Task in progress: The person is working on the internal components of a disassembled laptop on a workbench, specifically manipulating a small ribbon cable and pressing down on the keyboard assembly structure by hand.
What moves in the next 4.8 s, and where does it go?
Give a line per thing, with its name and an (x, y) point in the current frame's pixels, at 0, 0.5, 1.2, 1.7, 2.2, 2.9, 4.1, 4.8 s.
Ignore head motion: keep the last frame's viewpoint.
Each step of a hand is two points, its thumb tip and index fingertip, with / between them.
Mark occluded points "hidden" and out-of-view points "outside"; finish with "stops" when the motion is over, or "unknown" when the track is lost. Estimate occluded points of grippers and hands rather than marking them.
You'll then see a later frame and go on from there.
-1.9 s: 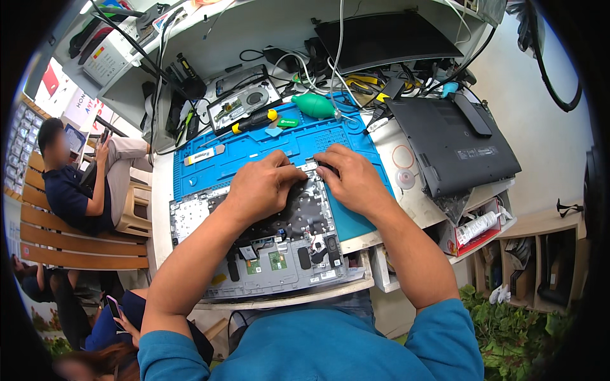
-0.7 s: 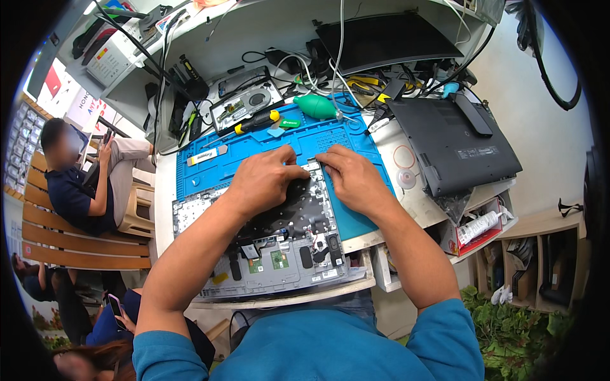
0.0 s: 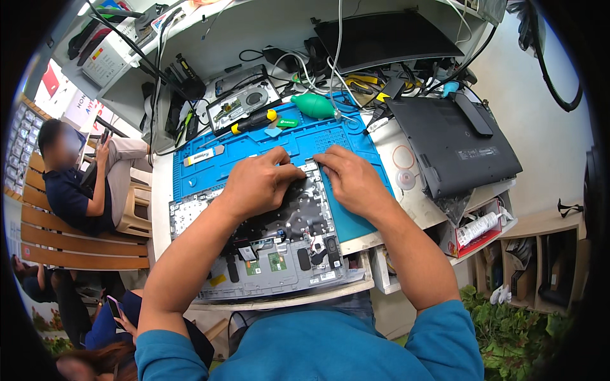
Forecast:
left hand: (288, 180)/(303, 177) (290, 181)/(303, 177) (285, 179)/(304, 176) (292, 193)/(305, 187) (292, 188)/(305, 181) (291, 192)/(305, 185) (281, 177)/(307, 184) (286, 191)/(306, 188)

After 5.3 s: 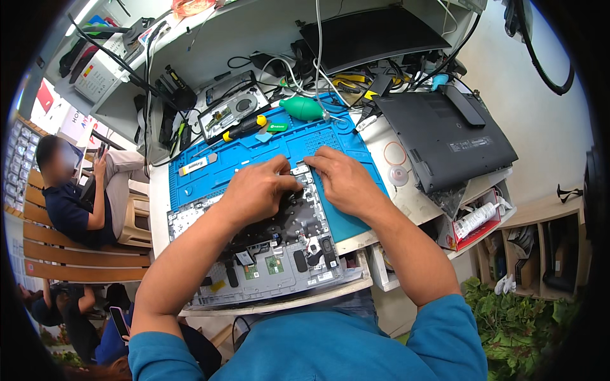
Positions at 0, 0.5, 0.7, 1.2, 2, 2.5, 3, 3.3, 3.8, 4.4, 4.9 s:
left hand: (279, 190)/(300, 187) (280, 195)/(297, 189) (286, 205)/(300, 198) (286, 210)/(300, 203) (284, 202)/(302, 199) (286, 205)/(300, 200) (287, 205)/(300, 199) (286, 205)/(299, 199) (282, 202)/(300, 199) (279, 197)/(303, 197) (278, 201)/(298, 196)

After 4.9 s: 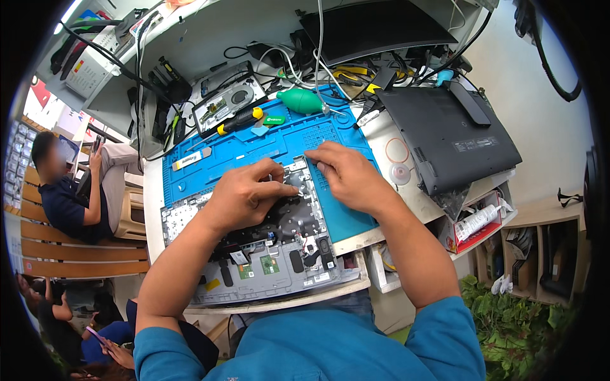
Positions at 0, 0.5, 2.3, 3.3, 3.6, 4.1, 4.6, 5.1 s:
left hand: (274, 196)/(295, 192) (279, 196)/(292, 190) (278, 175)/(289, 165) (287, 211)/(299, 202) (287, 210)/(300, 202) (287, 211)/(299, 203) (285, 210)/(301, 204) (278, 203)/(301, 202)
right hand: (321, 164)/(308, 156) (316, 169)/(310, 161) (327, 168)/(323, 162) (316, 182)/(318, 172) (316, 183)/(318, 172) (316, 182)/(318, 173) (316, 182)/(317, 170) (316, 182)/(313, 167)

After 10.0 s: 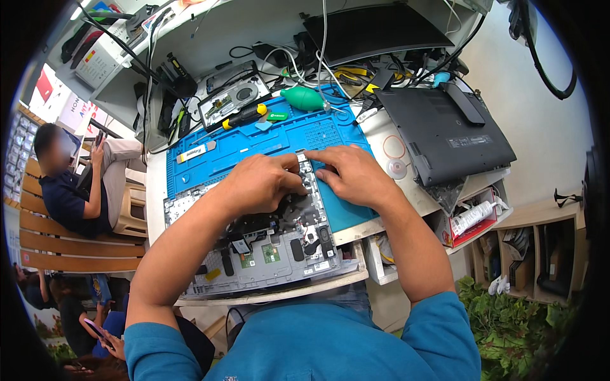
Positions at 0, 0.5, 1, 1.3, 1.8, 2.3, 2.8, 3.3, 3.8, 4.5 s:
thin metal tweezers: hidden hidden (266, 142) (276, 135) hidden hidden hidden hidden hidden (283, 193)
left hand: (281, 193)/(303, 194) (281, 189)/(302, 192) (283, 185)/(304, 191) (286, 183)/(306, 192) (286, 199)/(302, 196) (285, 198)/(297, 192) (290, 213)/(303, 205) (291, 213)/(301, 208) (285, 210)/(298, 201) (275, 197)/(279, 193)

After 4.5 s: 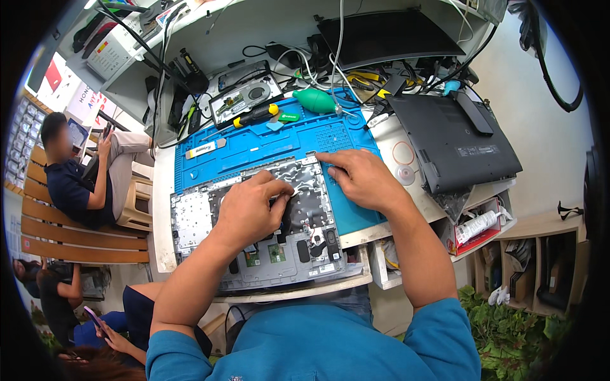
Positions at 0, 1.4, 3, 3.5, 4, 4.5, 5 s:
thin metal tweezers: (292, 193) hidden hidden hidden (198, 187) (189, 161) (202, 154)
left hand: (284, 198)/(287, 194) (283, 198)/(288, 196) (277, 201)/(292, 195) (270, 187)/(276, 171) (207, 196)/(206, 186) (195, 160)/(209, 167) (207, 157)/(219, 163)
right hand: (332, 170)/(318, 157) (328, 194)/(315, 158) unknown

